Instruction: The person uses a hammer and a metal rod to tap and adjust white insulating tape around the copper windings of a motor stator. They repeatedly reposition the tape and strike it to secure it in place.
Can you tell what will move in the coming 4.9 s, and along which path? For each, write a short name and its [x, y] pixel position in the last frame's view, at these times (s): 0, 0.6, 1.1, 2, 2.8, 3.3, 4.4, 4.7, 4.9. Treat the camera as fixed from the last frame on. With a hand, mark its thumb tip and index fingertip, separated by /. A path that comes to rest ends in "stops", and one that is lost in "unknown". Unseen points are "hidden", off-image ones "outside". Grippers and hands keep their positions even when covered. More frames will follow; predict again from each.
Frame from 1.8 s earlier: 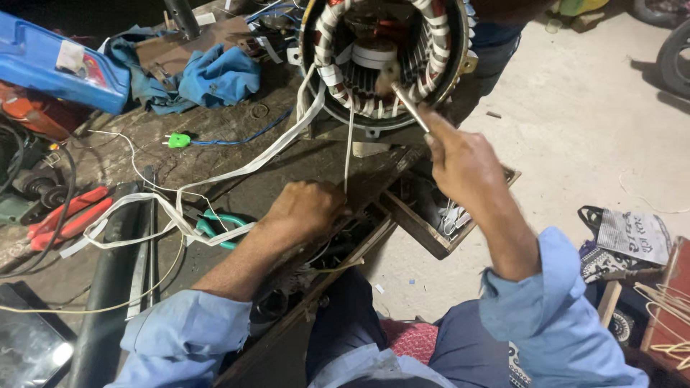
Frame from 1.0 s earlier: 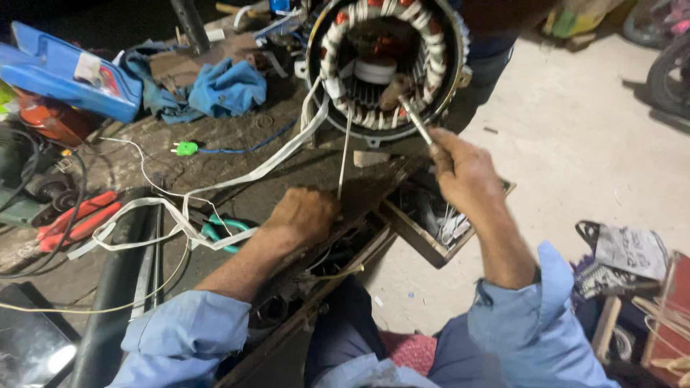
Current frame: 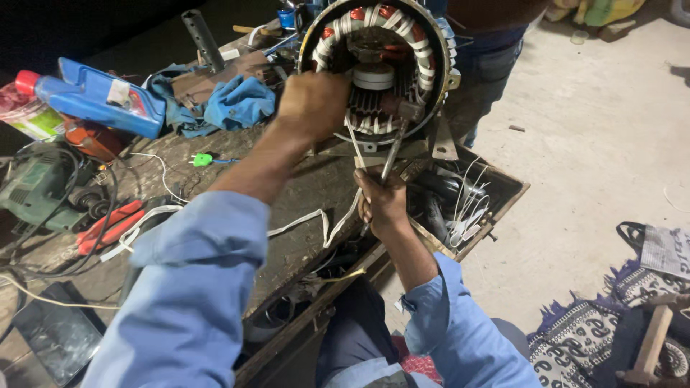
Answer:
small hammer with metal handle: [391, 156] [393, 151] [386, 146] [380, 148] [376, 152] stops
long strip of white insulating tape: [310, 217] [311, 211] [285, 167] [285, 160] [290, 162] [324, 212] [319, 210] [320, 211] [284, 184]
left hand: [337, 97]/[334, 102] [338, 109]/[335, 101] [272, 76]/[276, 82] [112, 78]/[134, 84] [331, 78]/[330, 73] [349, 89]/[342, 81] [342, 85]/[330, 85] [350, 83]/[343, 75] [334, 70]/[332, 66]

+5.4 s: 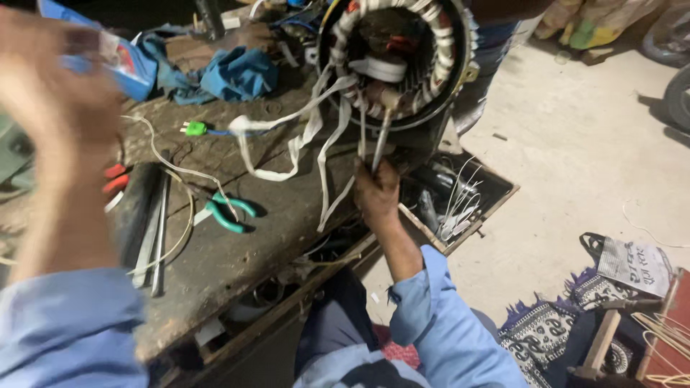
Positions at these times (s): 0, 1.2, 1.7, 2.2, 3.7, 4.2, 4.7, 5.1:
small hammer with metal handle: [382, 140] [380, 131] [382, 133] [377, 72] [352, 97] [359, 107] [370, 91] [374, 103]
long strip of white insulating tape: [291, 156] [254, 124] [266, 125] [251, 144] [296, 110] [299, 126] [306, 140] [308, 150]
left hand: [118, 76]/[119, 59] [169, 35]/[175, 28] [245, 93]/[226, 81] [338, 83]/[333, 75] outside/[279, 42] outside/[284, 33] [230, 1]/[249, 48] [246, 23]/[258, 61]
right hand: [358, 158]/[361, 169] [352, 159]/[353, 164] [361, 154]/[362, 148] [373, 119]/[376, 100] [377, 146]/[367, 150] [382, 145]/[372, 159] [391, 128]/[368, 148] [391, 136]/[369, 156]

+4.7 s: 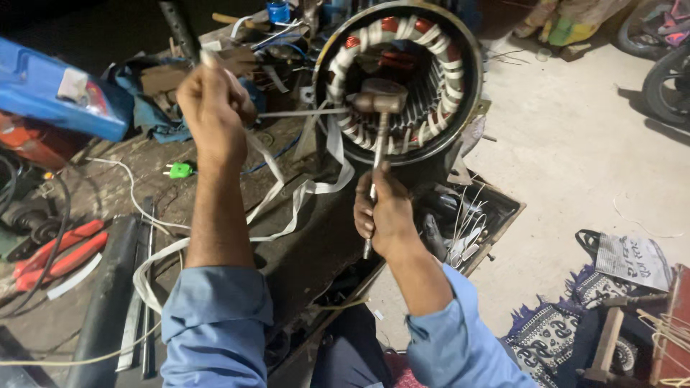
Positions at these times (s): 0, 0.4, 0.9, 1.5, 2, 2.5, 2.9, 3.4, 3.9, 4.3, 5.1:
small hammer with metal handle: [381, 145] [382, 161] [431, 156] [363, 167] [364, 223] [364, 152] [353, 238] [331, 228] stops
long strip of white insulating tape: [305, 189] [306, 195] [309, 192] [311, 188] [290, 190] [270, 187] [269, 197] [275, 200] [278, 197] [275, 194] [292, 188]
left hand: [206, 51]/[232, 97] [226, 70]/[242, 106] [222, 71]/[241, 107] [225, 61]/[239, 101] [238, 46]/[258, 85] [256, 45]/[276, 99] [283, 78]/[284, 123] [264, 80]/[274, 115] [263, 70]/[272, 103] [259, 65]/[268, 100] [275, 61]/[281, 93]
right hand: [393, 164]/[371, 187] [396, 173]/[372, 195] [423, 177]/[394, 195] [370, 193]/[359, 212] [380, 230]/[394, 228] [378, 182]/[383, 181] [369, 240]/[378, 229] [354, 127]/[368, 105] [371, 113]/[369, 90] [384, 99]/[389, 76] [366, 118]/[365, 105]

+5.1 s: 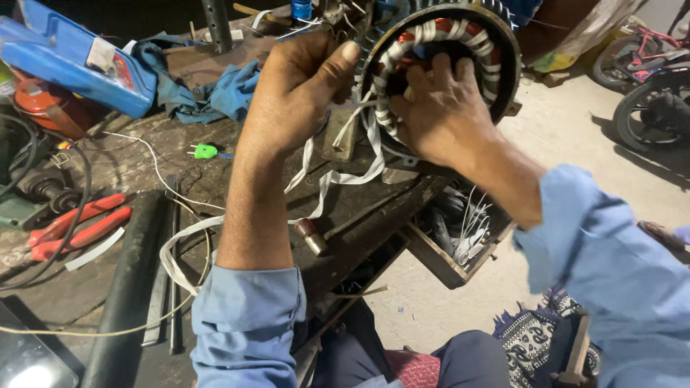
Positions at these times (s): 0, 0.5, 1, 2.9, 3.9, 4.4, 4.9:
long strip of white insulating tape: [330, 177] [435, 89] [438, 117] [543, 138] [539, 169] [537, 183] [423, 203]
roll of white tape with colourful label: [413, 97] [483, 131] [558, 168] hidden hidden hidden [625, 150]
left hand: [354, 50]/[347, 81] [315, 17]/[322, 57] [354, 51]/[347, 88] [379, 143]/[344, 121] [373, 100]/[375, 74] [406, 147]/[431, 127] [380, 106]/[384, 108]
right hand: [402, 119]/[401, 106] [602, 80]/[641, 44] [530, 151]/[566, 82] outside unknown

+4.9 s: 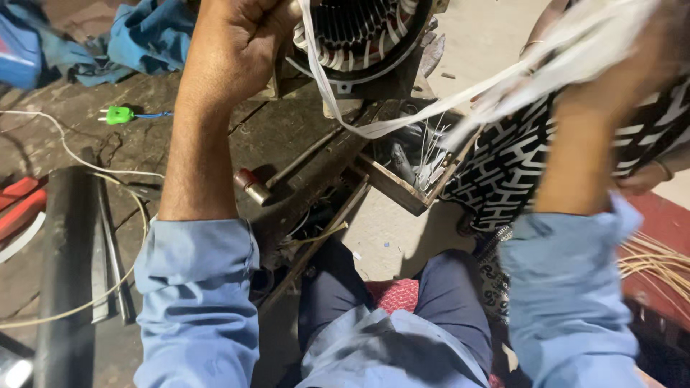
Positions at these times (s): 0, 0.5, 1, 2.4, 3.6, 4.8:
small hammer with metal handle: [296, 164] [296, 164] [297, 181] [412, 70] [393, 68] [417, 89]
long strip of white insulating tape: [377, 129] [345, 95] [303, 61] [290, 54] [287, 79] [288, 77]
roll of white tape with colourful label: [609, 32] [455, 156] stops
left hand: [293, 11]/[299, 13] [322, 19]/[325, 5] outside outside outside outside
right hand: [583, 24]/[601, 0] [378, 149]/[382, 141] [321, 180]/[325, 168] [382, 81]/[356, 99] [390, 92]/[366, 121] [390, 103]/[362, 138]

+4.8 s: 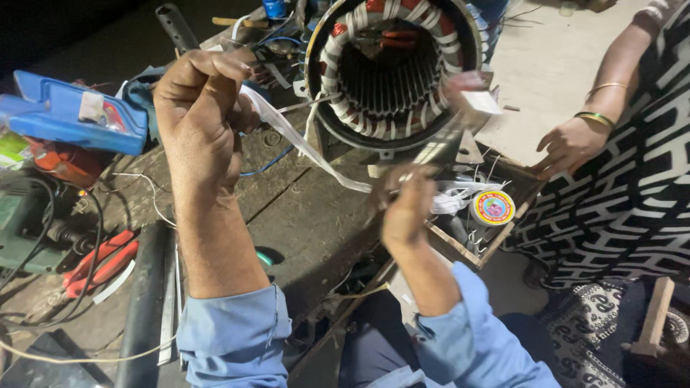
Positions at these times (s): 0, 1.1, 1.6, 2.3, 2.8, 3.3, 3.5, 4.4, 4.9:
small hammer with metal handle: [437, 145] [331, 228] [337, 207] stops
long strip of white insulating tape: [307, 151] [315, 161] [318, 150] [318, 162] [368, 169] [370, 165] [364, 164] [371, 170] [311, 186]
left hand: [224, 65]/[228, 80] [236, 68]/[240, 78] [283, 80]/[295, 88] [305, 104]/[327, 88] [366, 184]/[394, 164] [349, 128]/[333, 111] [329, 123]/[297, 114] [334, 116]/[327, 109] [332, 112]/[332, 100]
right hand: [410, 161]/[386, 194] [350, 237]/[363, 233] [329, 105]/[344, 88] [341, 119]/[352, 92] [363, 131]/[346, 142] [361, 184]/[363, 181] [360, 189]/[362, 185] [368, 189]/[366, 184] [330, 142]/[331, 133]

